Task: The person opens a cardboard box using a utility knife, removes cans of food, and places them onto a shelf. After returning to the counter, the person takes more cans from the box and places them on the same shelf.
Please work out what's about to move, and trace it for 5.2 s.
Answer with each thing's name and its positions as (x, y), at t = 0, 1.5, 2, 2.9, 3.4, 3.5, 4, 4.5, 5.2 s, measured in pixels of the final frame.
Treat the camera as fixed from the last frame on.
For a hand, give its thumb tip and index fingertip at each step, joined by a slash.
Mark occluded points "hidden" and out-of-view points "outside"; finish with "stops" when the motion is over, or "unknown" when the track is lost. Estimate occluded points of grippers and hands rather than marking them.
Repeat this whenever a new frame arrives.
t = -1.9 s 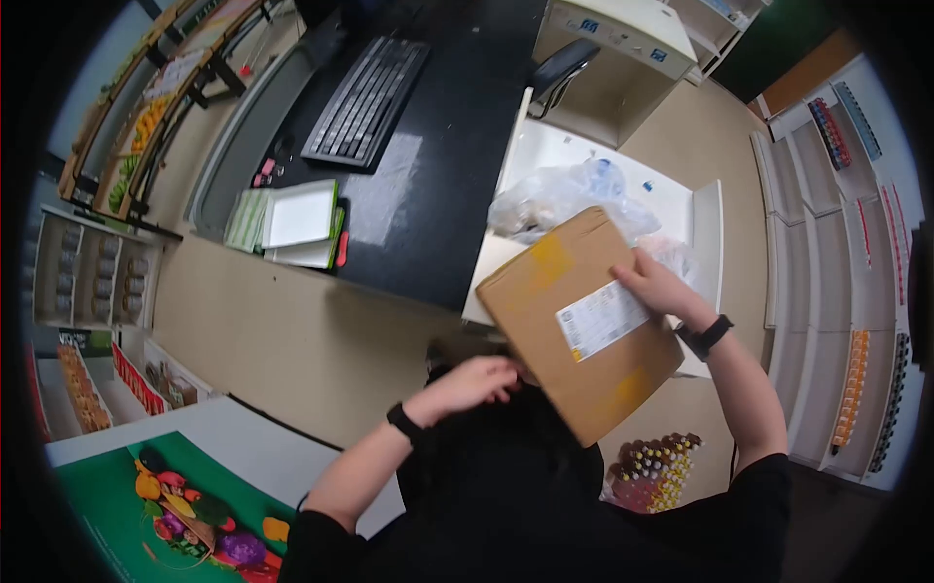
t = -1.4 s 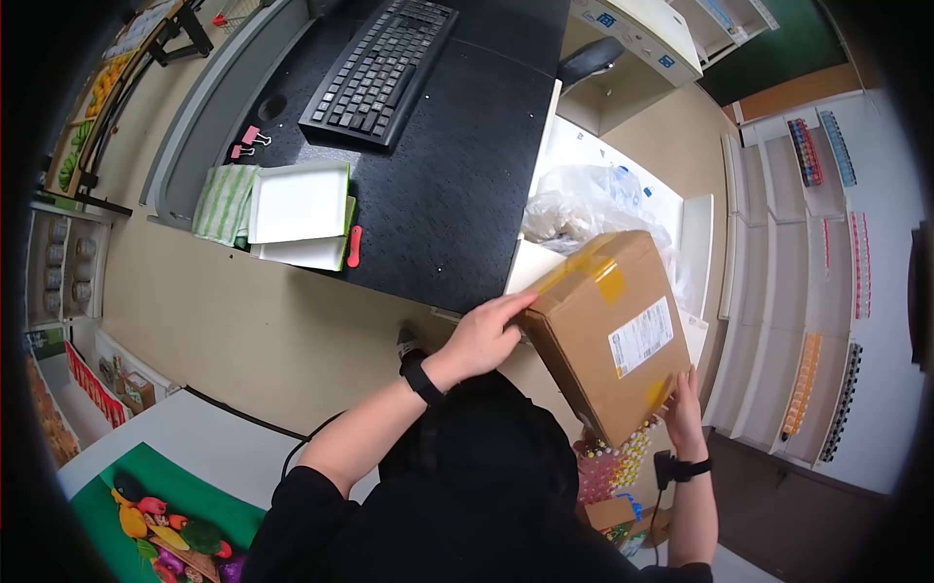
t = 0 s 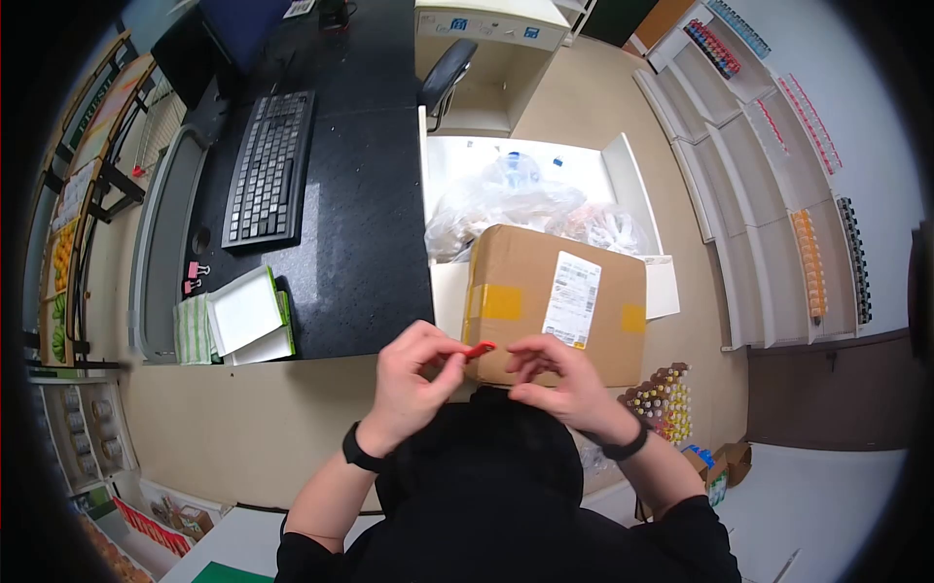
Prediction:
brown cardboard box with yellow tape: (556, 308) (568, 259) (649, 295) (647, 281) (647, 281) (647, 281) (633, 287) (623, 286) (625, 286)
red folding utility knife: (477, 351) (610, 316) (626, 332) (671, 384) (658, 391) (663, 388) (722, 326) (653, 298) (663, 291)
left hand: (454, 356)/(458, 349) (466, 254)/(479, 265) (633, 270)/(632, 247) (678, 396)/(688, 380) (643, 404)/(647, 393) (653, 402)/(654, 389) (635, 373)/(642, 352) (610, 368)/(636, 352) (607, 372)/(636, 352)
right hand: (519, 384)/(516, 352) (622, 315)/(614, 311) (646, 326)/(636, 320) (665, 396)/(663, 387) (681, 393)/(684, 382) (711, 382)/(694, 364) (724, 318)/(718, 309) (687, 308)/(669, 290) (695, 297)/(680, 282)

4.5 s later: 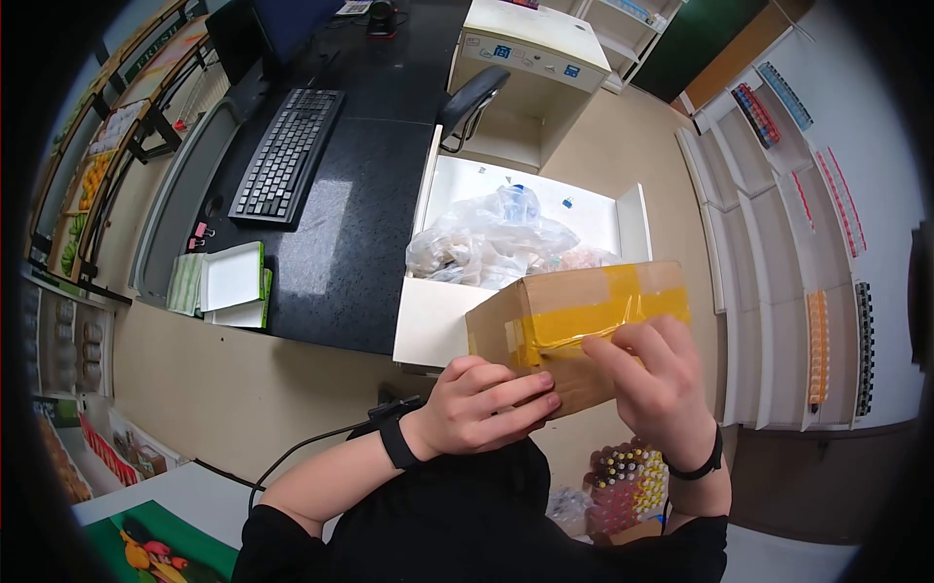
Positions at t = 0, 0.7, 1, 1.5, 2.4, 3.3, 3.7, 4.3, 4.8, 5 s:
brown cardboard box with yellow tape: (576, 332) (578, 333) (582, 332) (586, 334) (587, 332) (599, 328) (590, 325) stops
red folding utility knife: (581, 345) (598, 341) (619, 339) (641, 333) (668, 326) (733, 332) (675, 354) (705, 342) (685, 330) (691, 330)
left hand: (530, 412)/(554, 400) (526, 415)/(554, 400) (528, 414)/(552, 402) (529, 412)/(549, 403) (526, 414)/(550, 402) (561, 412)/(577, 356) (573, 410)/(593, 343) (581, 403)/(592, 348) (587, 409)/(602, 341) (592, 416)/(614, 348)
right hand: (622, 365)/(598, 340) (637, 356)/(618, 334) (657, 357)/(637, 334) (677, 350)/(659, 329) (695, 344)/(680, 321) (733, 338)/(734, 329) (662, 334)/(667, 332) (690, 326)/(680, 323) (677, 315)/(674, 323) (681, 314)/(675, 323)

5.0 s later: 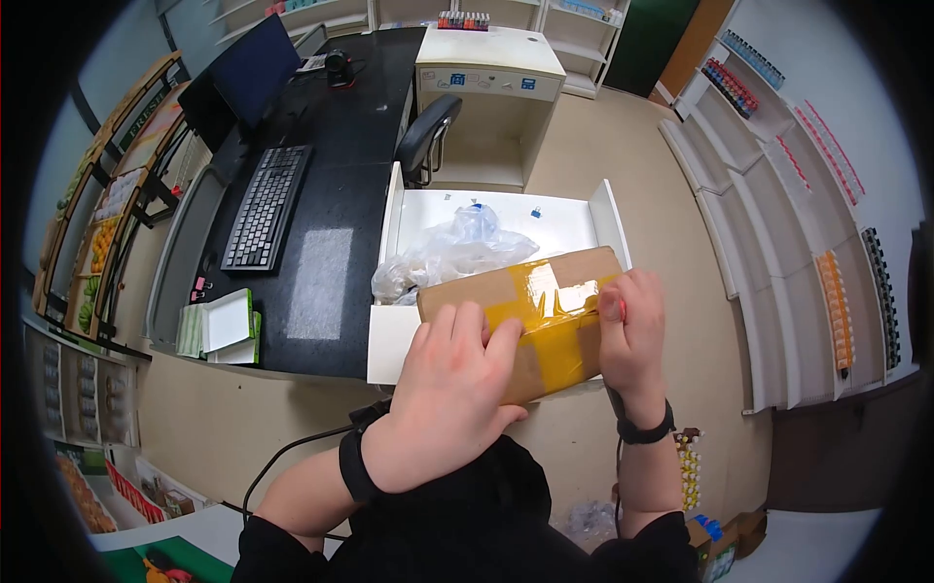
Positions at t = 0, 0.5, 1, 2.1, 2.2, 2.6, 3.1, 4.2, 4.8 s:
brown cardboard box with yellow tape: (522, 324) (527, 320) (523, 327) (529, 316) (536, 310) (552, 316) (541, 310) (524, 327) (528, 324)
red folding utility knife: (622, 308) (614, 300) (541, 292) (706, 319) (717, 324) (714, 323) (697, 301) (687, 300) (714, 347)
left hand: (510, 411)/(509, 336) (515, 399)/(493, 347) (516, 402)/(496, 347) (542, 406)/(518, 343) (557, 372)/(523, 328) (540, 355)/(519, 328) (544, 348)/(517, 322) (551, 447)/(568, 417) (457, 347)/(456, 296)
right hand: (602, 291)/(603, 303) (621, 308)/(627, 312) (598, 316)/(574, 304) (677, 334)/(671, 328) (674, 338)/(671, 331) (664, 337)/(667, 322) (647, 321)/(652, 309) (664, 320)/(659, 306) (707, 372)/(710, 350)

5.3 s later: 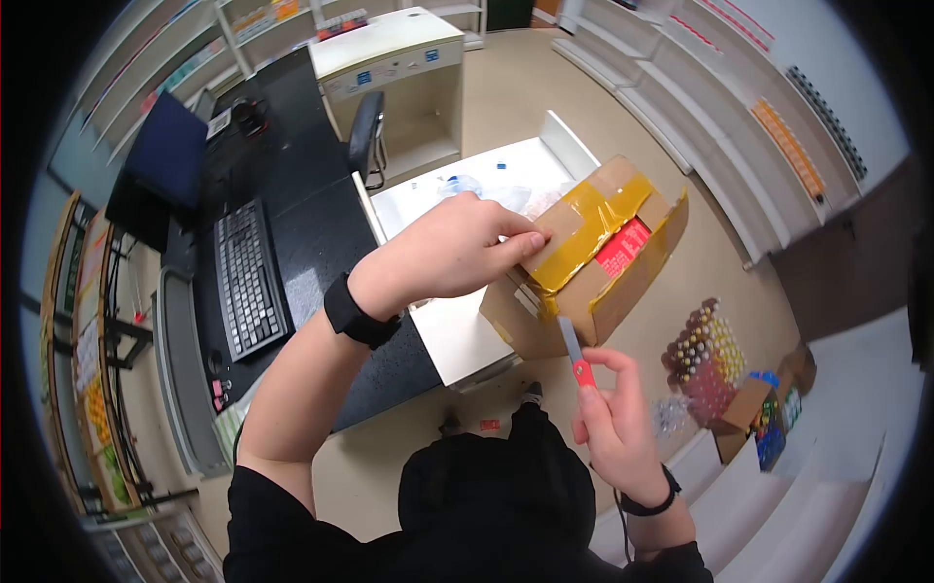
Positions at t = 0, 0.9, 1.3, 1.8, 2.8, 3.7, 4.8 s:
red folding utility knife: (581, 367) (518, 308) (489, 306) (438, 377) (368, 365) stops
red carton of cans: (622, 248) (618, 244) (618, 244) (618, 244) (643, 256) (621, 236) (619, 241)
left hand: (538, 241)/(534, 246) (476, 339)/(480, 295) (451, 334)/(469, 323) (433, 381)/(463, 374) (586, 270)/(562, 222) (589, 278)/(608, 245) (570, 289)/(538, 218)
right hand: (588, 393)/(591, 355) (515, 309)/(491, 314) (474, 319)/(453, 334) (458, 377)/(442, 407) (663, 345)/(674, 315) (669, 261)/(677, 213) (721, 188)/(710, 176)

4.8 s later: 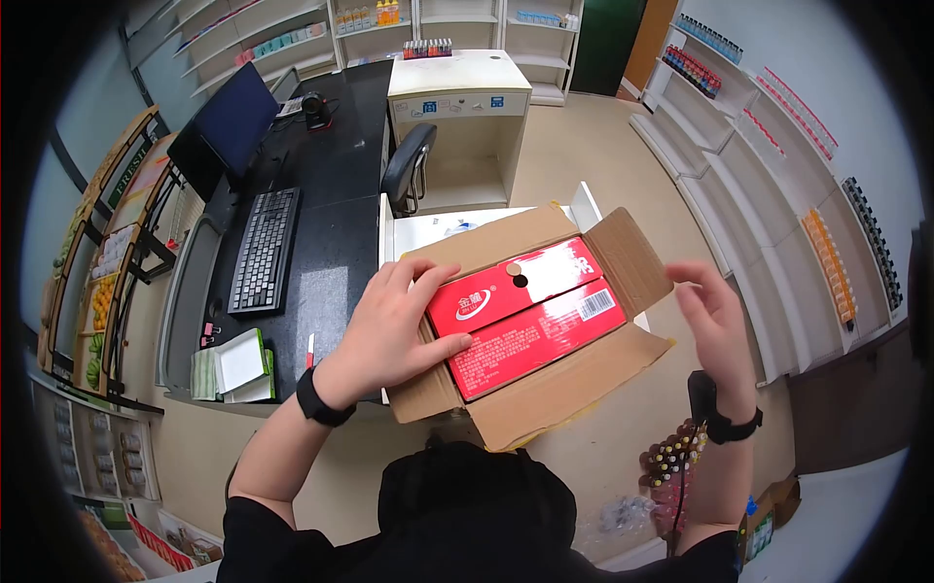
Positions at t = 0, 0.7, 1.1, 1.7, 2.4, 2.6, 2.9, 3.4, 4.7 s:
red carton of cans: (527, 316) (525, 319) (520, 318) (533, 315) (523, 314) (524, 314) (524, 313) (516, 314) (570, 309)
left hand: (463, 346)/(452, 274) (424, 263)/(439, 239) (460, 312)/(450, 247) (473, 319)/(477, 268) (424, 368)/(440, 303) (436, 364)/(448, 289) (447, 359)/(442, 290) (443, 354)/(438, 290) (526, 373)/(547, 321)
right hand: (676, 287)/(669, 272) (606, 330)/(599, 278) (619, 388)/(623, 360) (643, 373)/(642, 354) (625, 328)/(633, 276) (604, 356)/(617, 281) (587, 358)/(612, 280) (603, 309)/(614, 281) (607, 388)/(582, 384)

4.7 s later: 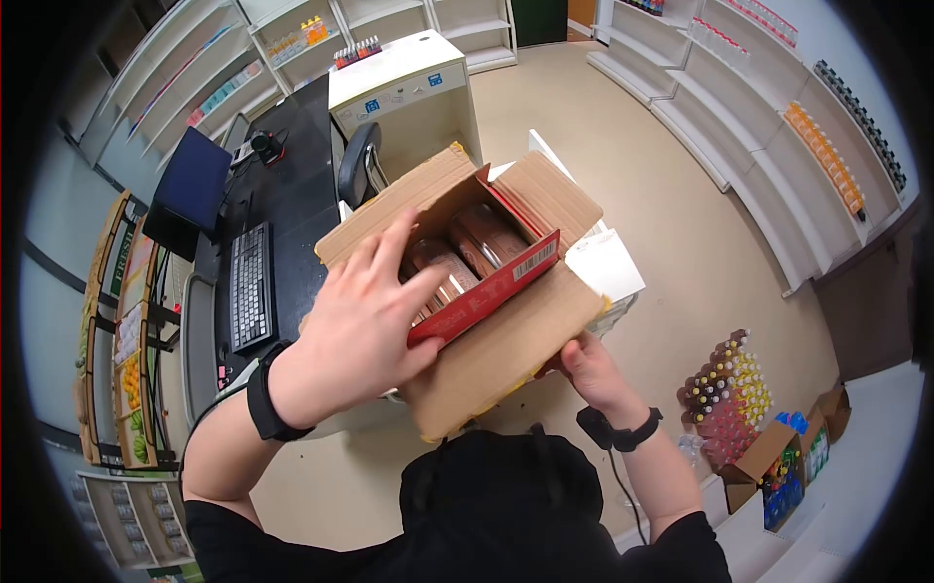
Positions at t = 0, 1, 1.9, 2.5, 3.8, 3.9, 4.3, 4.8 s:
brown cardboard box with yellow tape: (474, 291) (379, 253) (364, 345) (387, 355) (333, 356) (336, 348) (397, 334) (436, 338)
red carton of cans: (474, 262) (333, 180) (305, 289) (296, 353) (263, 375) (261, 370) (317, 367) (378, 363)
food can with silver lid: hidden hidden hidden hidden hidden (267, 398) (291, 434) hidden
left hand: (431, 339)/(438, 282) (312, 223)/(323, 224) (313, 371)/(315, 361) (302, 382)/(287, 368) (278, 396)/(288, 384) (277, 393)/(287, 380) (318, 372)/(323, 362) (291, 400)/(298, 385)
right hand: (553, 337)/(533, 337) (475, 287)/(475, 289) (428, 282)/(427, 257) (486, 294)/(484, 293) (381, 258)/(369, 283) (393, 249)/(381, 273) (485, 280)/(474, 295) (503, 275)/(491, 284)

